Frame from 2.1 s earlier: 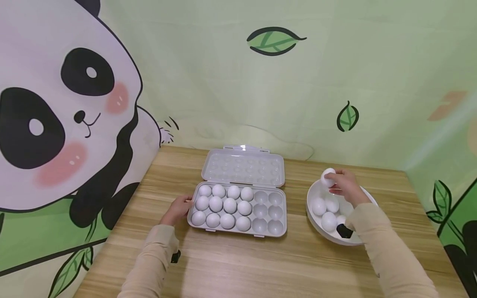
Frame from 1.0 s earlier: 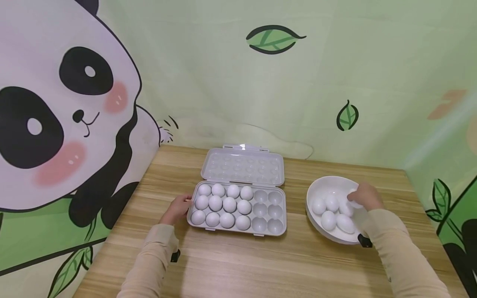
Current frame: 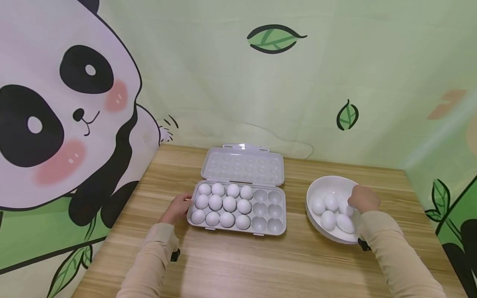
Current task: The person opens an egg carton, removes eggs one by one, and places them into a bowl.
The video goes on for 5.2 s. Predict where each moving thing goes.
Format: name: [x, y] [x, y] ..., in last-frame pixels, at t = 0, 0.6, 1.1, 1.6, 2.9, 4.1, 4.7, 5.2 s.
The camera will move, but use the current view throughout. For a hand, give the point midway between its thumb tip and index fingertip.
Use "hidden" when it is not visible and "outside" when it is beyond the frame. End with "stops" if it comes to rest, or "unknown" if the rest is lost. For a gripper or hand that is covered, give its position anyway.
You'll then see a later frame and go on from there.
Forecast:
right hand: [343, 198] [343, 197] [343, 197] [342, 199] [326, 185] [241, 211] [238, 217] [238, 219]

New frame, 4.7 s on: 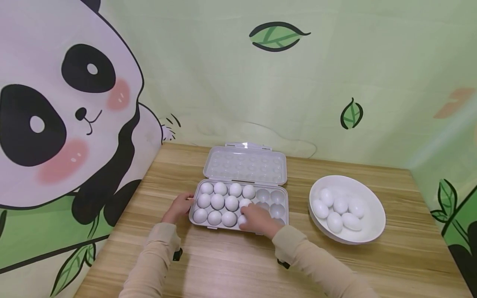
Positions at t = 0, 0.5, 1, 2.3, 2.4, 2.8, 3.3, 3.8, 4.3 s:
white egg: [243, 221] [243, 221] [244, 216] [279, 189] [286, 187] [311, 184] [336, 183] [342, 190] [342, 191]
right hand: [240, 217] [240, 218] [241, 210] [277, 182] [282, 181] [304, 178] [326, 178] [331, 183] [331, 186]

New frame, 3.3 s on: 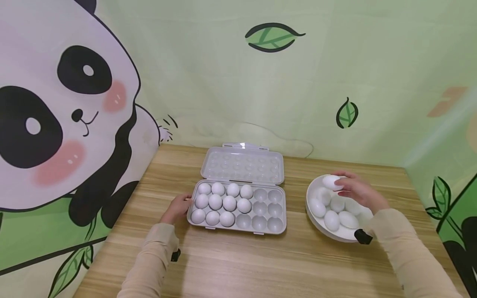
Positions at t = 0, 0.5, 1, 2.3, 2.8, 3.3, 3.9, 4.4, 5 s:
white egg: [332, 182] [339, 188] [338, 190] [335, 190] [336, 192] [336, 194] [338, 196] stops
right hand: [322, 177] [328, 182] [327, 184] [326, 185] [326, 188] [328, 191] [328, 190] [310, 178] [259, 188]

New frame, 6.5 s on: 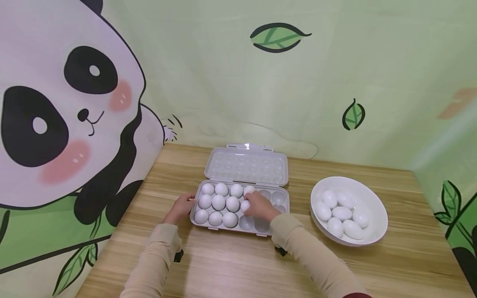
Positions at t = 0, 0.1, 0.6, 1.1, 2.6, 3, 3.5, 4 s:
white egg: [246, 206] [246, 205] [247, 198] [262, 186] [333, 182] [347, 187] [356, 194] [358, 200]
right hand: [243, 203] [243, 203] [243, 194] [256, 181] [322, 177] [333, 183] [341, 191] [344, 193]

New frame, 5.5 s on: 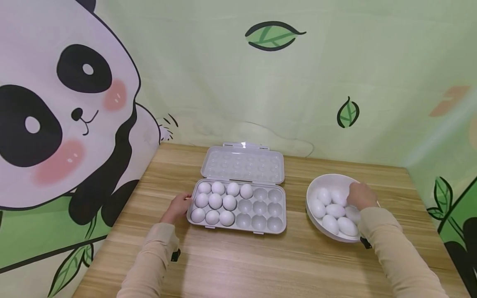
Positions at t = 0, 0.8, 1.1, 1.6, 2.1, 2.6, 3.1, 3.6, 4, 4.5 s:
right hand: [340, 195] [339, 196] [337, 190] [306, 172] [269, 177] [249, 185] [243, 187] stops

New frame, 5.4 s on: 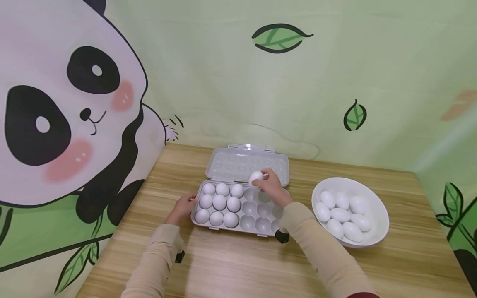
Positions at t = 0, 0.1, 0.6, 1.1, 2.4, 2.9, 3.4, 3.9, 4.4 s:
white egg: [256, 179] [257, 176] [274, 173] [298, 179] [354, 202] [364, 205] [367, 208] [368, 210] hidden
right hand: [252, 176] [253, 174] [268, 169] [290, 172] [338, 194] [348, 201] [352, 202] stops

